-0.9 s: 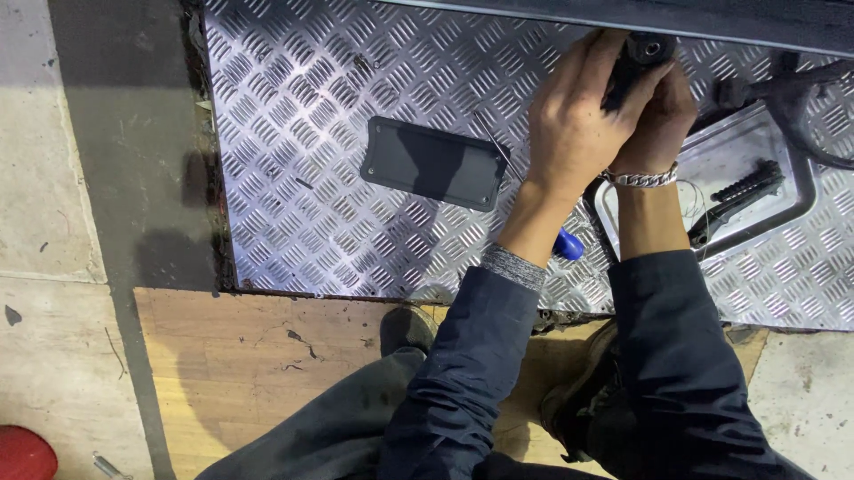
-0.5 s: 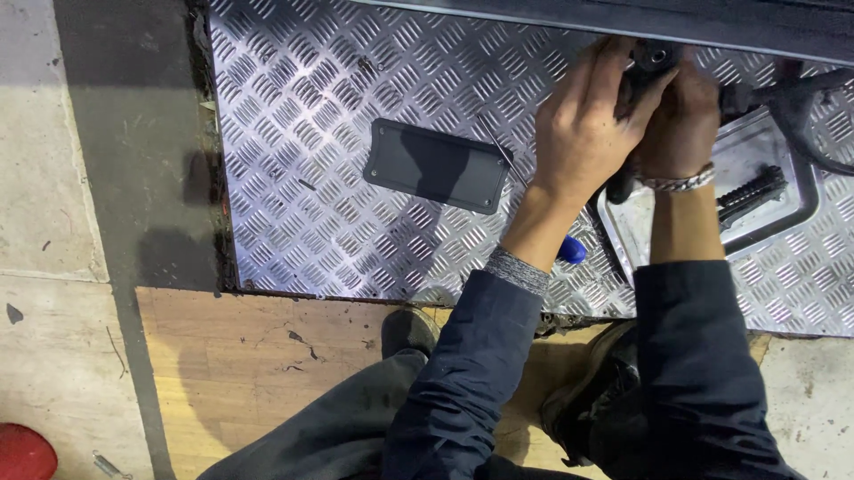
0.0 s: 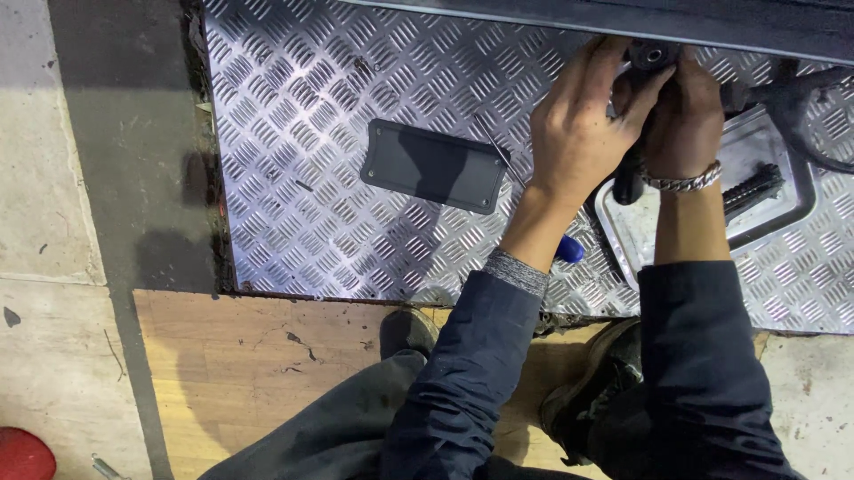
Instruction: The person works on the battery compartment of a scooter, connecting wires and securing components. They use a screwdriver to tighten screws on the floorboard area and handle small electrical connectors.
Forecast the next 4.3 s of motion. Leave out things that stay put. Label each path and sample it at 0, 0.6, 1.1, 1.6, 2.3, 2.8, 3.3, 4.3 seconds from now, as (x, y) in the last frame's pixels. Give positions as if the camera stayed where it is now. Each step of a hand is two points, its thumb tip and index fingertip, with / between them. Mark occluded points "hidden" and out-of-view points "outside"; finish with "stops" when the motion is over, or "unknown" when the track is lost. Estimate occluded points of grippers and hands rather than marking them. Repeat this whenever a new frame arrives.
black scooter kickstand: (638, 131) (656, 129) (643, 131) stops
small metal bushing: hidden hidden hidden (551, 183) (591, 185) (587, 185) (590, 191) (644, 192)
left hand: (669, 71)/(625, 37) (656, 71)/(624, 37) (658, 107)/(611, 53) (562, 195)/(570, 174) (616, 197)/(618, 174) (612, 203)/(606, 171) (617, 209)/(611, 177) (648, 108)/(591, 50)
right hand: (662, 65)/(666, 41) (674, 50)/(666, 91) (792, 191)/(810, 154) outside (622, 201)/(629, 178) (632, 207)/(645, 187) (633, 207)/(645, 192) (669, 196)/(670, 191)

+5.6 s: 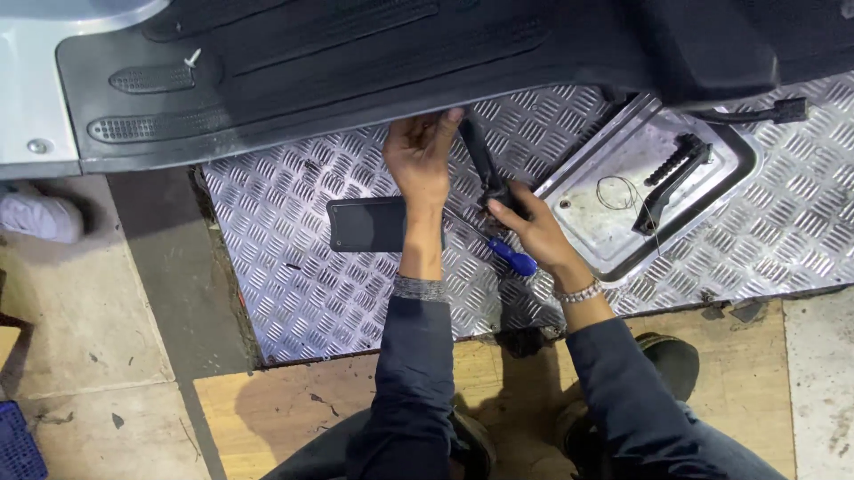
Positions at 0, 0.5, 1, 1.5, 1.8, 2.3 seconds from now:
black scooter kickstand: (486, 167) (497, 160) (646, 137) (597, 134) (569, 132) (456, 159)
left hand: (461, 108)/(431, 88) (451, 110)/(424, 79) (449, 110)/(426, 84) (445, 120)/(420, 90) (447, 119)/(416, 87) (459, 111)/(431, 97)
right hand: (489, 203)/(498, 184) (518, 192)/(506, 188) (629, 128)/(627, 120) (660, 95)/(669, 77) (597, 155)/(598, 145) (452, 207)/(453, 207)

